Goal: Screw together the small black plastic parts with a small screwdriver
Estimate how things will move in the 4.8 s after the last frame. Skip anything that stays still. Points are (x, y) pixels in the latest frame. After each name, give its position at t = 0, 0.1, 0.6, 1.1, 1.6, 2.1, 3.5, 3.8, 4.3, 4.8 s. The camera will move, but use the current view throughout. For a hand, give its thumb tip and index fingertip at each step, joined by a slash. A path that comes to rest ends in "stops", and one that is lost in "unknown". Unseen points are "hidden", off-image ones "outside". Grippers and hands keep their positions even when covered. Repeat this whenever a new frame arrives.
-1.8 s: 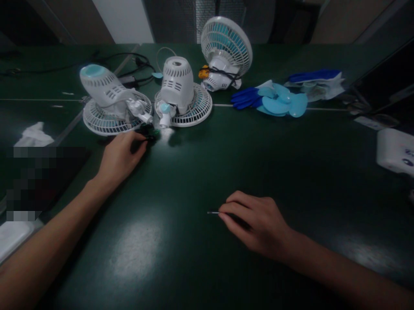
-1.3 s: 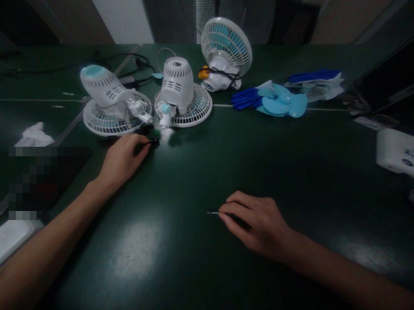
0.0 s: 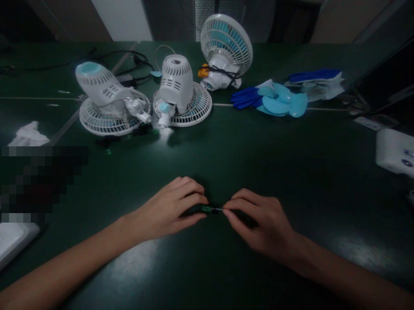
small black plastic housing: (203, 209) (203, 209) (203, 210) (204, 211) (204, 211) (206, 212) (181, 175) (145, 148) (139, 142) (139, 142)
left hand: (203, 217)/(210, 206) (202, 214)/(207, 208) (202, 217)/(207, 209) (204, 220)/(209, 209) (205, 221)/(209, 210) (205, 222)/(209, 210) (173, 180)/(179, 174) (141, 151)/(142, 146) (127, 153)/(121, 147) (133, 145)/(130, 140)

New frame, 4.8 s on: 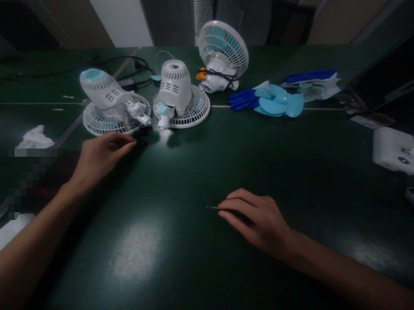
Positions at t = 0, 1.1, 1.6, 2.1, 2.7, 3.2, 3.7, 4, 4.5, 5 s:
small screwdriver: (217, 208) (218, 208) (218, 208) (218, 209) (219, 209) (211, 219) (210, 214) (213, 212) (217, 211) (217, 211)
small black plastic housing: (140, 143) (143, 145) (142, 144) (158, 155) (198, 205) (199, 211) (201, 213) (202, 215) (155, 160) (132, 146)
small green circuit board: hidden (142, 143) (141, 142) (156, 153) (200, 204) (197, 209) (198, 211) hidden hidden hidden
left hand: (133, 147)/(131, 142) (140, 149)/(137, 144) (139, 148)/(139, 139) (154, 164)/(156, 156) (199, 211)/(206, 204) (204, 218)/(209, 210) (206, 219)/(209, 212) (202, 222)/(207, 215) (152, 162)/(158, 157) (130, 154)/(125, 147)
right hand: (225, 214)/(218, 209) (224, 213)/(218, 210) (224, 214)/(219, 211) (224, 213)/(219, 210) (226, 211)/(221, 210) (221, 223)/(215, 220) (217, 218)/(213, 216) (222, 217)/(216, 215) stops

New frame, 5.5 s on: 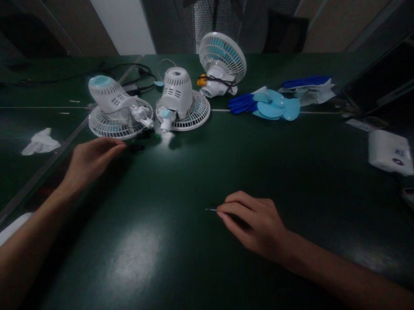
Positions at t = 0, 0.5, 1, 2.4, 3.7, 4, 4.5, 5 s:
small screwdriver: (217, 210) (217, 210) (216, 210) (215, 207) (215, 211) (211, 211) (229, 196) (227, 196)
small black plastic housing: (136, 148) (136, 148) (138, 147) (140, 149) (197, 210) (197, 208) (211, 201) (158, 159)
small green circuit board: hidden hidden hidden hidden (199, 209) (206, 204) (218, 196) hidden
left hand: (126, 148)/(123, 146) (132, 144)/(131, 140) (135, 145)/(134, 145) (141, 157)/(144, 146) (198, 214)/(209, 196) (198, 214)/(209, 196) (210, 222)/(213, 214) (158, 166)/(164, 157)
right hand: (224, 213)/(218, 212) (224, 215)/(218, 213) (223, 213)/(218, 211) (222, 212)/(216, 210) (224, 213)/(217, 215) (221, 215)/(213, 215) (236, 200)/(232, 199) (234, 200)/(230, 200)

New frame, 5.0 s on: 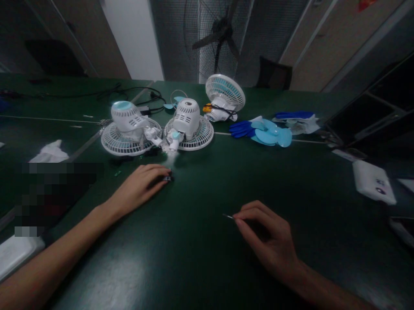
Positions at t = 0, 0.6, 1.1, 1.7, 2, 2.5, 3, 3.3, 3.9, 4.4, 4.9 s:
small screwdriver: (233, 218) (233, 219) (232, 219) (232, 219) (232, 219) (232, 219) (232, 219) (231, 219) (221, 235) (219, 236) (215, 235)
small black plastic housing: (166, 177) (152, 169) (152, 169) (152, 169) (152, 169) (155, 169) (155, 170) (154, 171) (202, 232) stops
small green circuit board: hidden hidden hidden hidden hidden (153, 167) (155, 168) (154, 170) (204, 231) (205, 233) hidden
left hand: (165, 183)/(171, 174) (146, 165)/(146, 162) (148, 167)/(149, 164) (148, 168)/(149, 164) (148, 169)/(148, 167) (150, 170)/(148, 167) (152, 171)/(150, 168) (156, 175)/(153, 168) (203, 237)/(205, 231) stops
right hand: (240, 222)/(236, 222) (241, 224)/(235, 222) (240, 223)/(236, 223) (240, 223)/(236, 222) (239, 224)/(235, 223) (241, 224)/(236, 222) (239, 223)/(234, 222) (238, 223)/(234, 222) (230, 239)/(222, 239) (229, 240)/(220, 240) (225, 241)/(217, 238)

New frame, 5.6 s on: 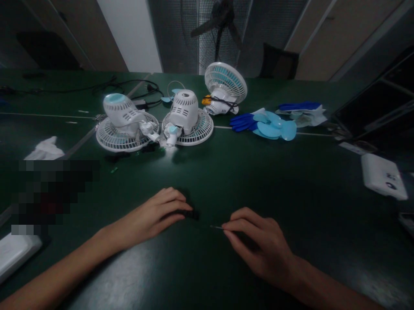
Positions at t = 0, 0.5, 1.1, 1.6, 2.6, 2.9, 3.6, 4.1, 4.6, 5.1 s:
small black plastic housing: (191, 214) (147, 162) (147, 162) (147, 162) (196, 220) (200, 229) (205, 236) (161, 174) (148, 168) (148, 168)
small green circuit board: hidden hidden (139, 173) (143, 160) (197, 218) (202, 229) hidden hidden (141, 167) (144, 164)
left hand: (182, 216)/(194, 213) (143, 167)/(146, 160) (137, 176)/(134, 173) (143, 166)/(137, 163) (192, 223)/(193, 217) (197, 233)/(198, 228) (201, 247)/(205, 235) (159, 177)/(163, 171) (139, 170)/(138, 168) (140, 164)/(140, 164)

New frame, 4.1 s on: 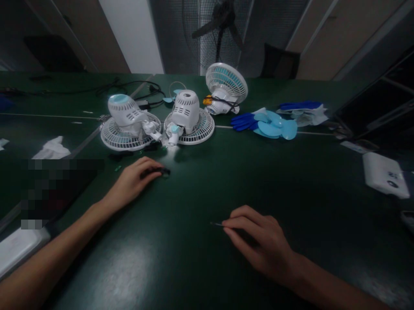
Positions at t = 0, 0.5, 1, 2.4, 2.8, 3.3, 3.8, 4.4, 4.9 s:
small black plastic housing: (164, 172) (150, 165) (150, 165) (150, 165) (150, 165) (149, 165) (148, 166) stops
small green circuit board: hidden (144, 166) (147, 163) hidden hidden hidden (144, 186) stops
left hand: (161, 174)/(165, 170) (142, 168)/(141, 167) (143, 162)/(143, 162) (158, 161)/(157, 161) (145, 158)/(145, 151) (143, 184)/(148, 176) (149, 171)/(145, 164) (149, 168)/(146, 159) (135, 182)/(144, 172)

